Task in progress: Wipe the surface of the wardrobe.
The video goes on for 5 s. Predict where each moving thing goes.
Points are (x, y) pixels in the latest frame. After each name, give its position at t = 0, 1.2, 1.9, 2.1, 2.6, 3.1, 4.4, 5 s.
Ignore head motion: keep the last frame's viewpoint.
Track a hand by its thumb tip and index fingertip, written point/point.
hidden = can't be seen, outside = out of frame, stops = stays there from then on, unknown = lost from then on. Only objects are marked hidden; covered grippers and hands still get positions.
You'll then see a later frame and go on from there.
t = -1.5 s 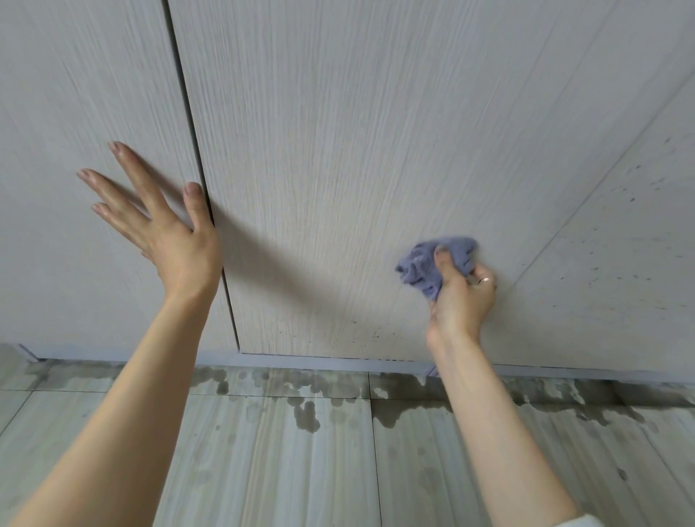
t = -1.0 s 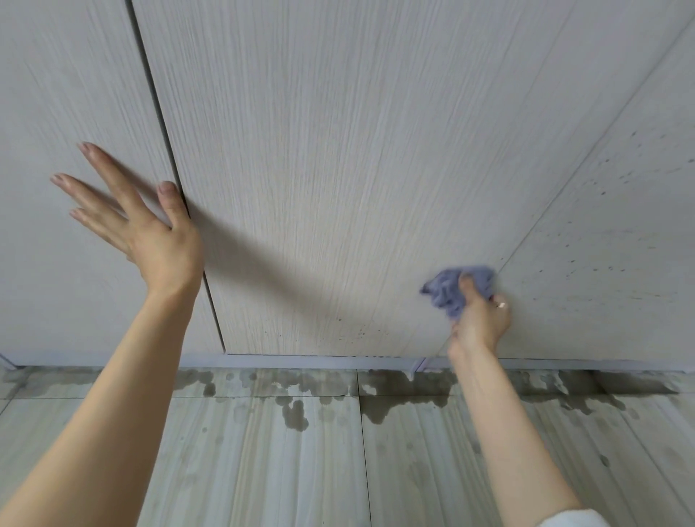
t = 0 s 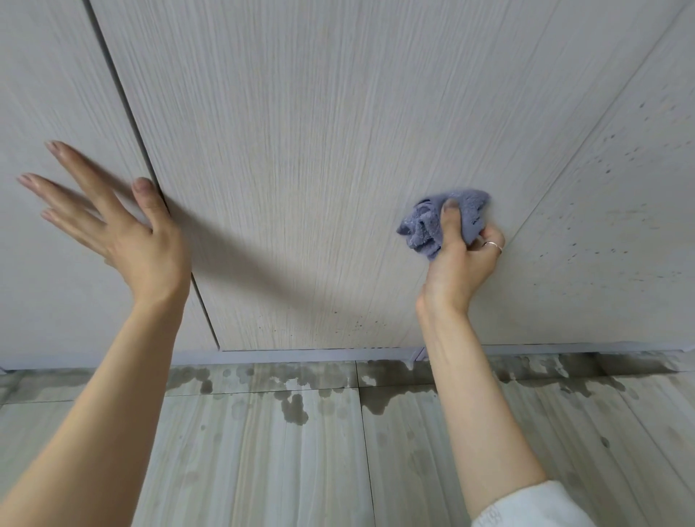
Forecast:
purple cleaning cloth: (441, 222) (354, 321) (317, 316) (299, 354) (264, 339) (229, 324) (392, 358) (428, 367)
left hand: (132, 177)/(58, 156) (142, 206)/(78, 195) (141, 206)/(76, 188) (144, 204)/(77, 187) (145, 205)/(77, 185) (145, 207)/(75, 187) (145, 208)/(76, 191) (144, 210)/(79, 195)
right hand: (446, 205)/(463, 213) (353, 321)/(354, 316) (312, 316)/(311, 310) (297, 356)/(295, 350) (263, 340)/(262, 332) (224, 328)/(223, 318) (387, 356)/(390, 349) (429, 365)/(437, 359)

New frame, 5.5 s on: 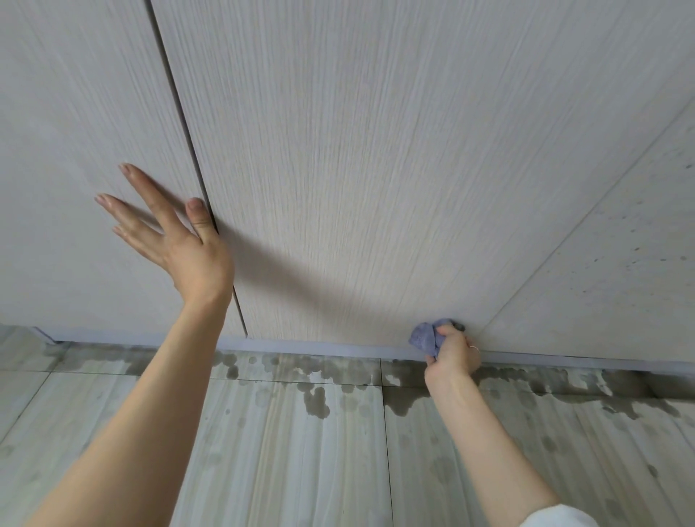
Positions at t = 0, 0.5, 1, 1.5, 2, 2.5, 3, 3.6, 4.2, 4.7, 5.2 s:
purple cleaning cloth: (431, 337) (314, 349) (157, 80) (168, 263) (148, 276) (205, 224) hidden hidden hidden hidden hidden
left hand: (186, 192)/(125, 172) (205, 247)/(168, 211) (77, 304)/(65, 290) (25, 300)/(11, 285) (9, 309)/(2, 296) (14, 124)/(58, 134) unknown
right hand: (429, 334)/(439, 329) (314, 338)/(323, 340) (196, 110)/(141, 36) (190, 271)/(173, 267) (161, 284)/(167, 291) (201, 207)/(187, 174) unknown

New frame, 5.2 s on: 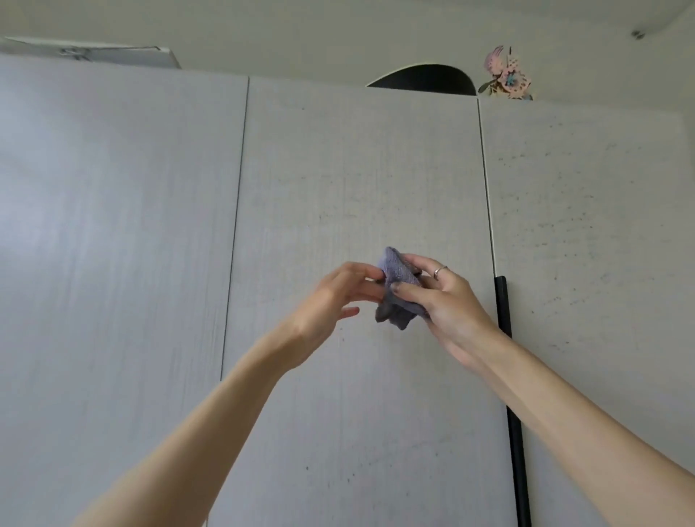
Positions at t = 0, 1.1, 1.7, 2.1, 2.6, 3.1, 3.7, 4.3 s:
purple cleaning cloth: (399, 289) (247, 93) (282, 93) (429, 103) (352, 132) (264, 178) (288, 178) (368, 145)
left hand: (366, 271)/(388, 278) (219, 213)/(222, 179) (221, 213)/(223, 179) (220, 211)/(220, 175) (217, 209)/(218, 173) (218, 208)/(213, 174) stops
right hand: (389, 284)/(394, 258) (258, 99)/(246, 85) (289, 102)/(281, 95) (431, 119)/(430, 86) (362, 128)/(345, 100) (271, 175)/(258, 164) (293, 180)/(284, 170) (368, 142)/(361, 124)

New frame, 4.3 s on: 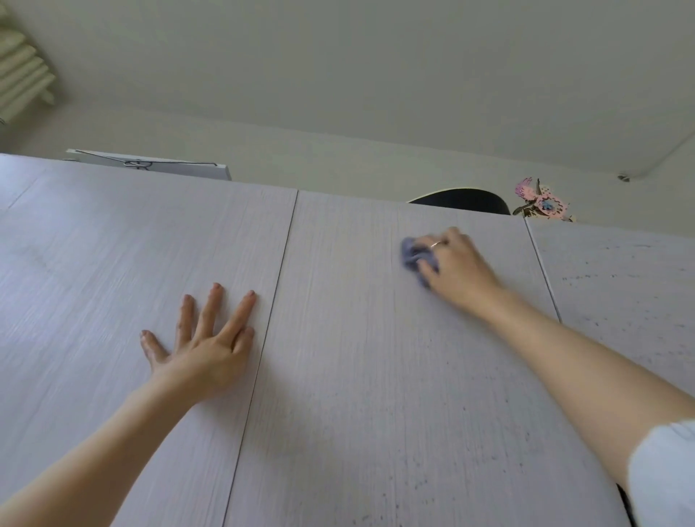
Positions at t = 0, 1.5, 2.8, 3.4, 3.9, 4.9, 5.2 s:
purple cleaning cloth: (419, 259) (529, 342) (529, 384) (518, 360) (559, 415) (410, 396) (362, 400)
left hand: (251, 322)/(250, 285) (245, 338)/(245, 301) (236, 379)/(240, 336) (229, 395)/(235, 349) (231, 401)/(234, 356) (224, 417)/(230, 367) (220, 419)/(227, 368)
right hand: (420, 256)/(411, 237) (542, 353)/(523, 328) (535, 394)/(518, 358) (517, 367)/(512, 336) (580, 438)/(557, 397) (405, 397)/(399, 362) (362, 407)/(353, 378)

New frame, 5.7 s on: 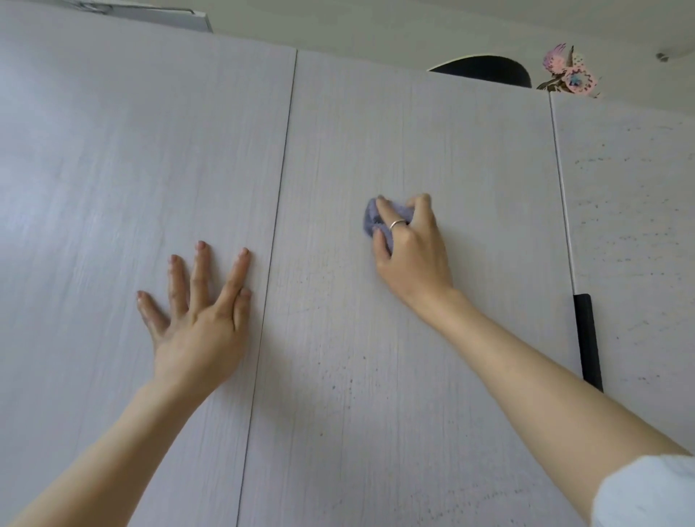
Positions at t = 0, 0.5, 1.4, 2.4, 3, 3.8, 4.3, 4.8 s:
purple cleaning cloth: (384, 221) (342, 181) (281, 379) (348, 476) (406, 409) (506, 391) (547, 386) (567, 472)
left hand: (243, 285)/(242, 241) (241, 288)/(239, 245) (228, 321)/(225, 275) (229, 356)/(217, 308) (230, 365)/(216, 318) (231, 384)/(214, 338) (231, 423)/(214, 376) (217, 473)/(204, 421)
right hand: (381, 225)/(379, 202) (344, 180)/(343, 164) (300, 379)/(273, 368) (354, 469)/(330, 459) (411, 408)/(388, 386) (515, 407)/(505, 375) (562, 397)/(554, 372) (573, 483)/(564, 448)

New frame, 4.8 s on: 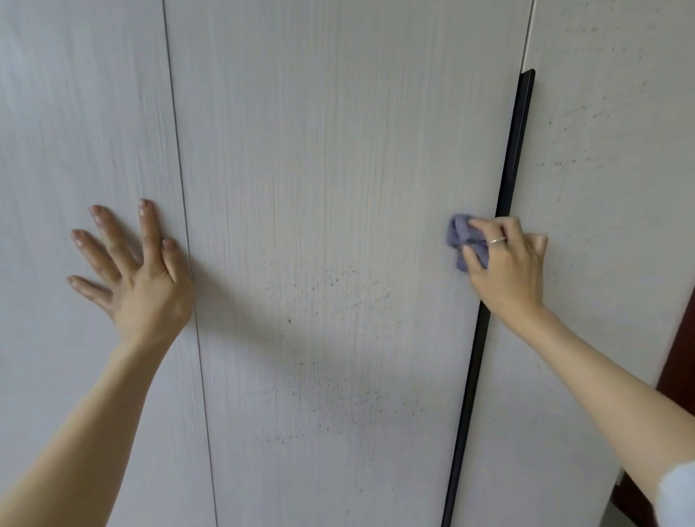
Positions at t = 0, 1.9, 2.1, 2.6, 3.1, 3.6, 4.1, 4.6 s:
purple cleaning cloth: (468, 239) (286, 358) (306, 235) (250, 207) (215, 264) (233, 442) (287, 481) (321, 464)
left hand: (165, 241)/(143, 202) (171, 284)/(142, 245) (168, 287)/(143, 249) (166, 296)/(147, 256) (165, 329)/(137, 296) (162, 368)/(138, 334) (164, 369)/(137, 338) (180, 380)/(146, 350)
right hand: (470, 245)/(471, 222) (291, 362)/(271, 350) (300, 243)/(300, 211) (246, 217)/(241, 184) (228, 272)/(215, 244) (236, 438)/(234, 450) (293, 482)/(279, 479) (317, 461)/(322, 475)

